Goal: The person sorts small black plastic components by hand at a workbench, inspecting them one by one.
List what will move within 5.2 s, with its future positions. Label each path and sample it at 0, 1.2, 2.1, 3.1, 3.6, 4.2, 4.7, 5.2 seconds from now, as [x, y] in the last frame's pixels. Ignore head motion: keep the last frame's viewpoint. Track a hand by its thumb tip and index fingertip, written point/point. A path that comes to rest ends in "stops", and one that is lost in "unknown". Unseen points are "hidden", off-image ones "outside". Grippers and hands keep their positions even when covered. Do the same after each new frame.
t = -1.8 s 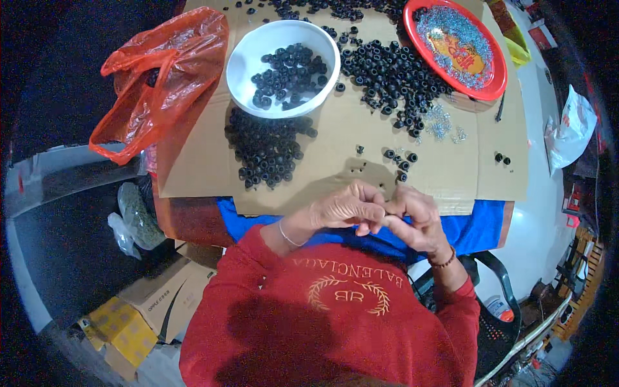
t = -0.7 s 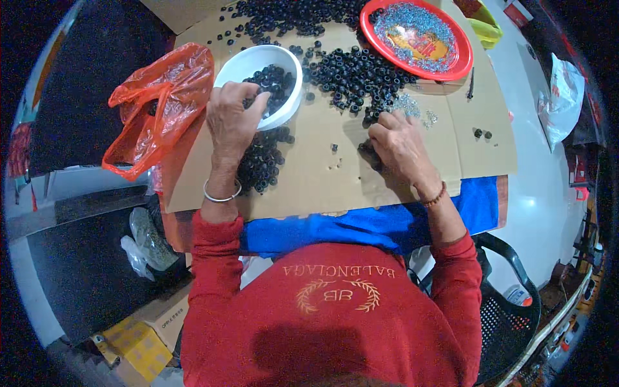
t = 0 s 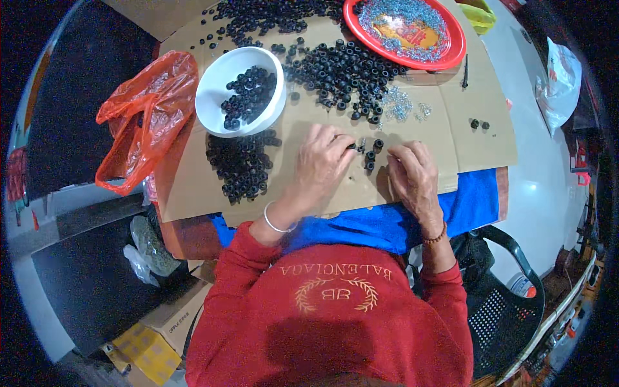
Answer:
black plastic ring: [352, 147] [333, 163] [342, 172] [353, 223] [355, 220] [352, 193] [357, 194] [357, 195]
small black plastic insert: [322, 148] [322, 148] [322, 148] [322, 148] [334, 154] [371, 192] [365, 199] [362, 197]
left hand: [349, 153]/[351, 142] [322, 166]/[335, 150] [331, 173]/[337, 162] [343, 222]/[354, 217] [349, 220]/[355, 215] [341, 192]/[349, 186] [344, 192]/[353, 185] [348, 194]/[353, 186]
right hand: [395, 159]/[394, 151] [364, 177]/[364, 173] [356, 182]/[356, 176] [347, 160]/[337, 153] [344, 159]/[342, 153] [377, 196]/[378, 190] [371, 205]/[377, 199] [368, 203]/[373, 198]

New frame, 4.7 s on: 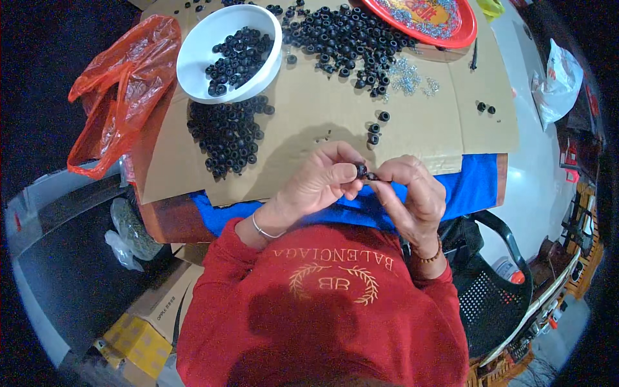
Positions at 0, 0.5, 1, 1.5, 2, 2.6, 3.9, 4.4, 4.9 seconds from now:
black plastic ring: [361, 170] [360, 172] [358, 178] [359, 186] [362, 192] [344, 173] hidden hidden hidden
small black plastic insert: [372, 176] [368, 174] [363, 179] [364, 186] hidden hidden hidden hidden hidden
left hand: [347, 167]/[356, 160] [350, 170]/[355, 161] [350, 176]/[356, 159] [353, 180]/[354, 179] [360, 197]/[357, 201] [341, 175]/[345, 180] [332, 117]/[332, 99] [349, 108]/[351, 100] [363, 74]/[361, 64]
right hand: [377, 182]/[385, 177] [372, 180]/[380, 175] [367, 189]/[370, 176] [364, 201]/[361, 179] [361, 207]/[367, 194] [360, 174]/[361, 165] [396, 109]/[398, 106] stops

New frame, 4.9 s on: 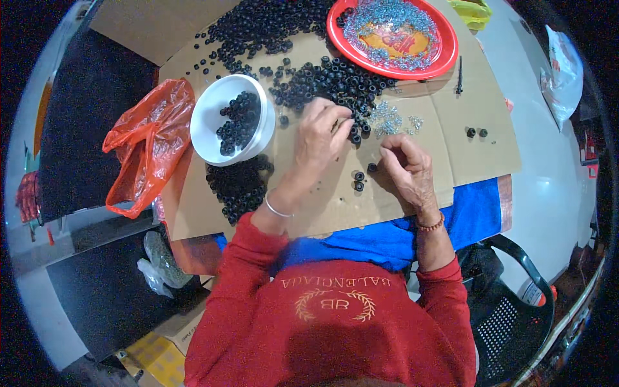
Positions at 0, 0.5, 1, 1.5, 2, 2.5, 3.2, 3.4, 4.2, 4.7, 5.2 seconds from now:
black plastic ring: hidden hidden hidden hidden hidden [332, 163] [347, 191] [347, 197] [342, 192] [347, 199] [347, 215]
left hand: [349, 124]/[345, 114] [348, 141]/[346, 133] [326, 143]/[325, 134] [336, 143]/[337, 134] [339, 150]/[338, 139] [321, 169]/[328, 153] [334, 192]/[342, 182] [338, 191]/[348, 188] [330, 192]/[342, 182] [336, 199]/[348, 189] [339, 218]/[351, 209]
right hand: [386, 152]/[386, 152] [385, 151]/[385, 150] [384, 151]/[385, 150] [384, 151]/[384, 151] [382, 152]/[383, 151] [387, 152]/[384, 147] [367, 194]/[368, 186] [363, 199]/[361, 193] [365, 205]/[368, 200] [354, 207]/[356, 206] [352, 221]/[358, 214]

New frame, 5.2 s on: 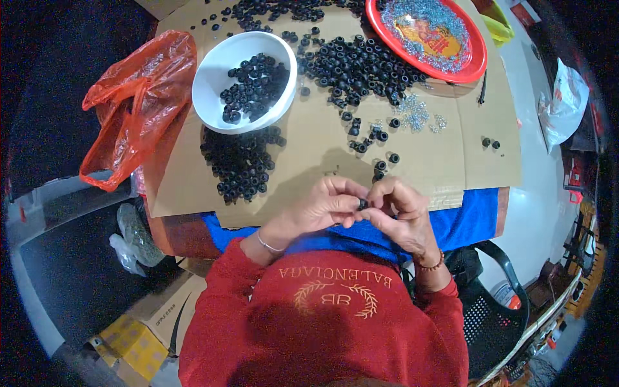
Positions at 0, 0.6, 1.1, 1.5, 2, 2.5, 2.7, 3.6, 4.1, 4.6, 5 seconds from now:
black plastic ring: [362, 204] [359, 202] [353, 200] [349, 197] [349, 195] [354, 195] [360, 200] [365, 201] [364, 200] [366, 208] [370, 218]
small black plastic insert: hidden hidden [377, 187] [385, 200] [377, 191] [378, 202] [379, 203] [372, 204] [369, 204] [370, 210] [374, 218]
left hand: [354, 206]/[366, 198] [351, 198]/[362, 193] [344, 197]/[356, 191] [341, 193]/[351, 187] [341, 191]/[349, 185] [344, 194]/[353, 185] [350, 197]/[358, 189] [353, 197]/[362, 188] [354, 198]/[361, 190] [358, 207]/[362, 188] [361, 217]/[364, 205]
right hand: [369, 211]/[378, 205] [362, 151]/[361, 142] [376, 194]/[377, 183] [385, 206]/[386, 193] [384, 196]/[380, 185] [379, 210]/[380, 202] [381, 210]/[383, 202] unknown

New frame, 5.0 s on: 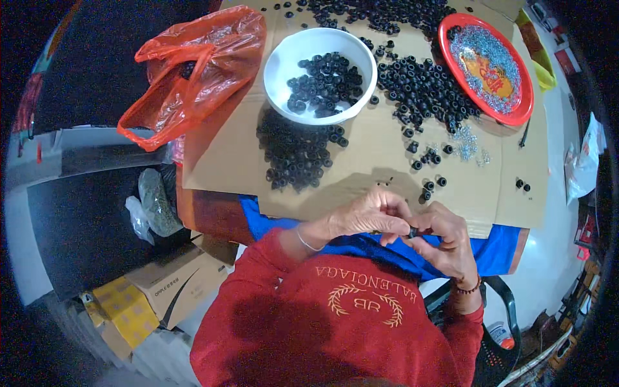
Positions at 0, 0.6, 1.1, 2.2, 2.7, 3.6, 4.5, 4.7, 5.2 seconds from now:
black plastic ring: [411, 232] [404, 230] [391, 206] hidden hidden hidden hidden hidden hidden
black plastic ring: hidden hidden hidden hidden [406, 131] [408, 133] [407, 163] [408, 169] [410, 187]
left hand: [403, 230]/[406, 219] [401, 231]/[397, 233] [385, 206]/[388, 200] [338, 121]/[336, 109] [402, 141]/[403, 127] [403, 139]/[409, 128] [396, 161]/[405, 150] [396, 168]/[407, 158] [400, 186]/[408, 177]
right hand: [407, 244]/[412, 227] [401, 240]/[406, 232] [417, 216]/[421, 210] [363, 149]/[369, 141] [450, 179]/[453, 175] [450, 176]/[453, 173] [455, 176]/[456, 174] [447, 189]/[448, 186] [416, 201]/[422, 200]

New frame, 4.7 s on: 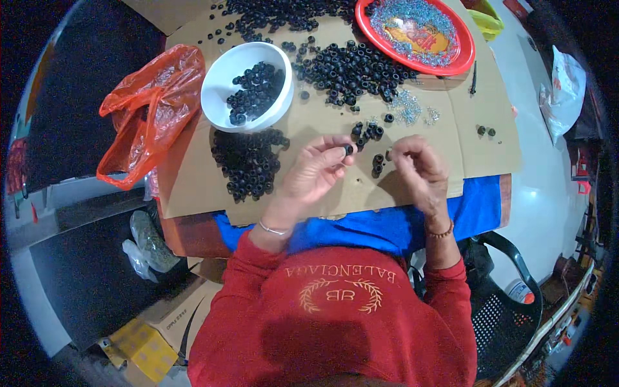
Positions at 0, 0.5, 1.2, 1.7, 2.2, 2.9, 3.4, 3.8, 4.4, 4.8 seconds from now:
black plastic ring: [348, 149] [355, 165] [361, 190] [361, 188] [361, 186] [359, 185] [357, 179] [360, 181] stops
small black plastic insert: hidden hidden hidden hidden [364, 128] [391, 181] [374, 182] [368, 184] stops
left hand: [337, 151]/[345, 139] [345, 167]/[351, 157] [352, 190]/[361, 181] [353, 189]/[360, 180] [353, 188]/[361, 179] [351, 185]/[357, 175] [346, 179]/[354, 169] [347, 180]/[357, 170] [354, 182]/[362, 173] [353, 178]/[360, 168]
right hand: [397, 157]/[396, 154] [366, 177]/[371, 174] [370, 186]/[377, 180] [378, 119]/[375, 111] [372, 128]/[372, 123] [392, 187]/[394, 179] [379, 190]/[379, 181] [373, 189]/[377, 183] [372, 188]/[372, 180] [369, 194]/[369, 182]

